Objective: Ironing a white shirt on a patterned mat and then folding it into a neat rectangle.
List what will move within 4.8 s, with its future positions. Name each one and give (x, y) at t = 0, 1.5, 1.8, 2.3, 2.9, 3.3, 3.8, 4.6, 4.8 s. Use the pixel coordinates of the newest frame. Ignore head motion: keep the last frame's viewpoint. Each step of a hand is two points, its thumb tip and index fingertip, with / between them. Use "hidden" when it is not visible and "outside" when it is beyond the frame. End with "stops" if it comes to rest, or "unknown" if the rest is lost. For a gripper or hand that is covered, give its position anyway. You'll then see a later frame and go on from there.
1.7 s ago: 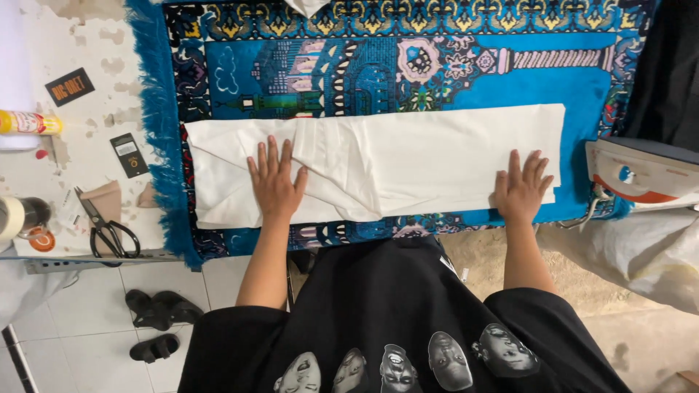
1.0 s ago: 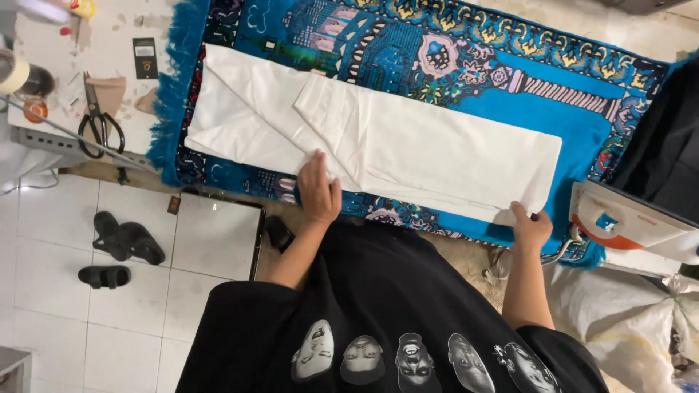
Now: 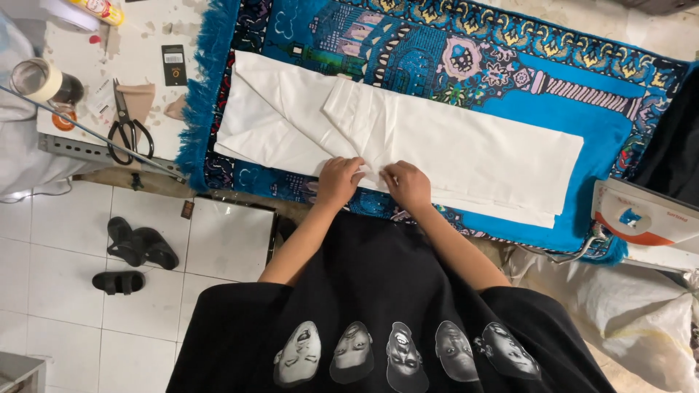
white shirt: (395, 136) (397, 140) (395, 138) (354, 132) (353, 135) (357, 132) (448, 154) (391, 141) (389, 141)
left hand: (365, 174)/(363, 164) (375, 199)/(386, 179) (432, 183)/(433, 160) (414, 154)/(407, 140) (413, 168)/(408, 137) (416, 168)/(411, 136) (488, 175)/(489, 142) (348, 112)/(351, 104) (342, 110)/(342, 101)
right hand: (383, 173)/(386, 171) (542, 200)/(556, 198) (525, 192)/(542, 177) (415, 188)/(420, 167) (447, 180)/(464, 161) (471, 165)/(477, 154) (526, 185)/(542, 170) (420, 146)/(432, 123) (406, 148)/(418, 124)

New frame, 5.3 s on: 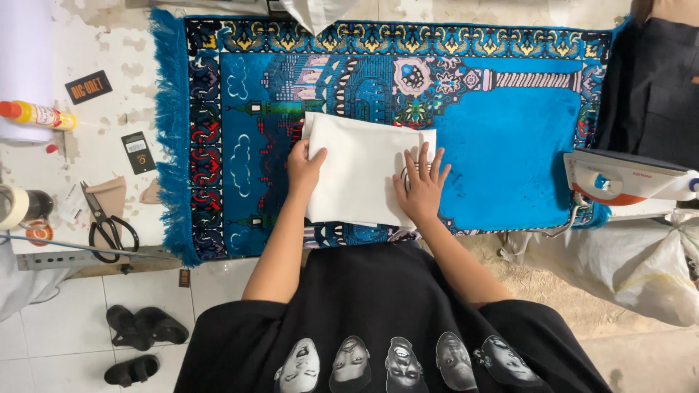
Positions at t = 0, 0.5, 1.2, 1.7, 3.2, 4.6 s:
white shirt: (367, 171) (421, 176) (428, 178) (424, 179) stops
left hand: (326, 149)/(318, 142) (471, 206)/(483, 168) (321, 168)/(295, 154) (317, 168)/(312, 165) (360, 150)/(357, 141) (403, 189)/(388, 155)
right hand: (396, 174)/(405, 149) (489, 186)/(498, 174) (515, 177)/(531, 162) (431, 138)/(432, 135) (417, 189)/(433, 163) (420, 154)/(427, 140)

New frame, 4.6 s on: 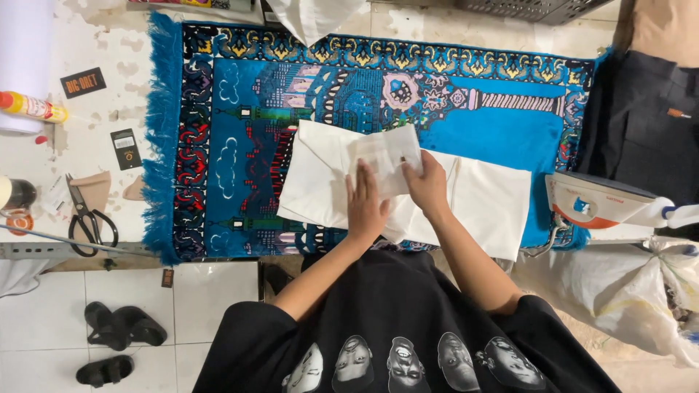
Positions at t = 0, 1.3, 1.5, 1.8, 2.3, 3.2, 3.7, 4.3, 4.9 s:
left hand: (385, 198)/(370, 164) (373, 157)/(364, 152) (359, 140)/(353, 140) (393, 171)/(395, 137) (372, 138)/(364, 116) (363, 152)/(363, 146) (336, 183)/(349, 165) (401, 227)/(398, 186) (391, 225)/(400, 210)
right hand: (403, 164)/(410, 152) (417, 129)/(408, 109) (417, 121)/(415, 102) (403, 114)/(399, 104) (407, 107)/(406, 101) (408, 141)/(406, 130) (378, 225)/(364, 222) (519, 207)/(532, 190) (540, 195)/(538, 180)

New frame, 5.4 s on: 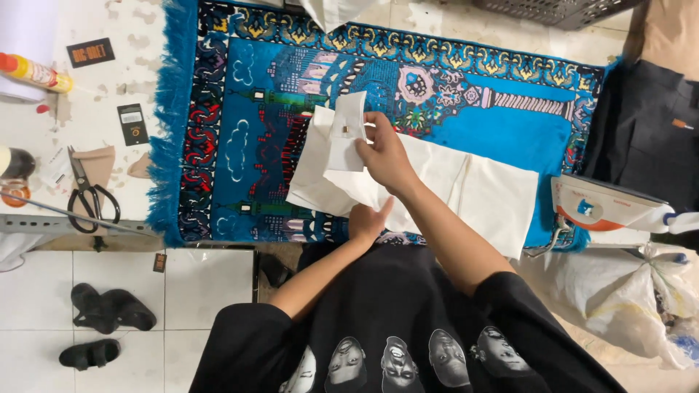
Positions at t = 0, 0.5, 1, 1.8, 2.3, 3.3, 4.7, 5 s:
left hand: (396, 199)/(382, 225) (345, 203)/(342, 175) (396, 215)/(403, 182) (411, 209)/(429, 190) (410, 215)/(422, 191) (401, 151)/(398, 142) (446, 145)/(434, 135) (441, 179)/(448, 148)
right hand: (361, 144)/(359, 122) (447, 188)/(451, 165) (485, 200)/(489, 179) (428, 139)/(415, 134) (430, 128)/(423, 114) (413, 157)/(423, 132) (449, 153)/(458, 140) (519, 208)/(542, 204)

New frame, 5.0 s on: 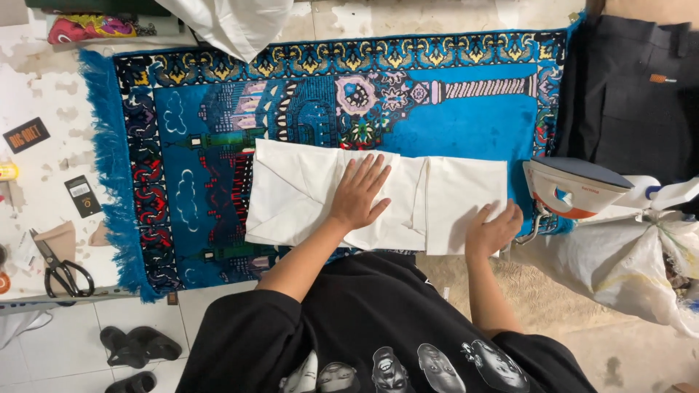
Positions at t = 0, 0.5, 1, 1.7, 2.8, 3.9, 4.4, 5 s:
white shirt: (379, 202) (377, 197) (381, 202) (336, 203) (326, 194) (321, 197) stops
left hand: (391, 199)/(392, 166) (372, 217)/(362, 185) (386, 235)/(384, 209) (305, 198)/(304, 181) (270, 191)/(266, 173) (388, 161)/(386, 161) (391, 153)/(386, 153) (387, 162)/(381, 163)
right hand: (489, 206)/(512, 199) (489, 219)/(501, 214) (478, 218)/(482, 208) (379, 210)/(392, 190) (316, 254)/(315, 245) (391, 172)/(396, 156) (379, 174)/(380, 165) (381, 177)/(381, 172)

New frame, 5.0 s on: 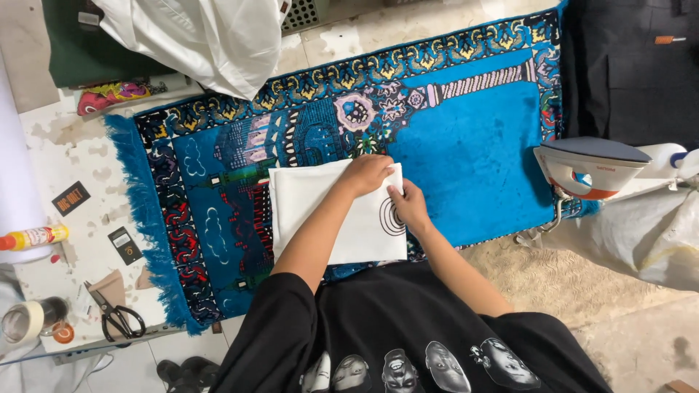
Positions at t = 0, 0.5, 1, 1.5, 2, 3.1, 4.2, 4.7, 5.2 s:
white shirt: (336, 213) (342, 216) (353, 213) (342, 211) stops
left hand: (394, 169)/(388, 171) (362, 169)/(354, 151) (300, 164)/(290, 170) (307, 187)/(298, 165) (298, 230)/(272, 225) (288, 229)/(279, 230) (318, 168)/(312, 175) (278, 166)/(272, 160) (305, 184)/(299, 159)
right hand: (391, 185)/(390, 180) (397, 160)/(398, 167) (420, 153)/(423, 158) (364, 208)/(375, 178) (364, 249)/(373, 219) (369, 240)/(386, 216) (340, 171)/(348, 174) (338, 168)/(342, 154) (386, 172)/(387, 149)

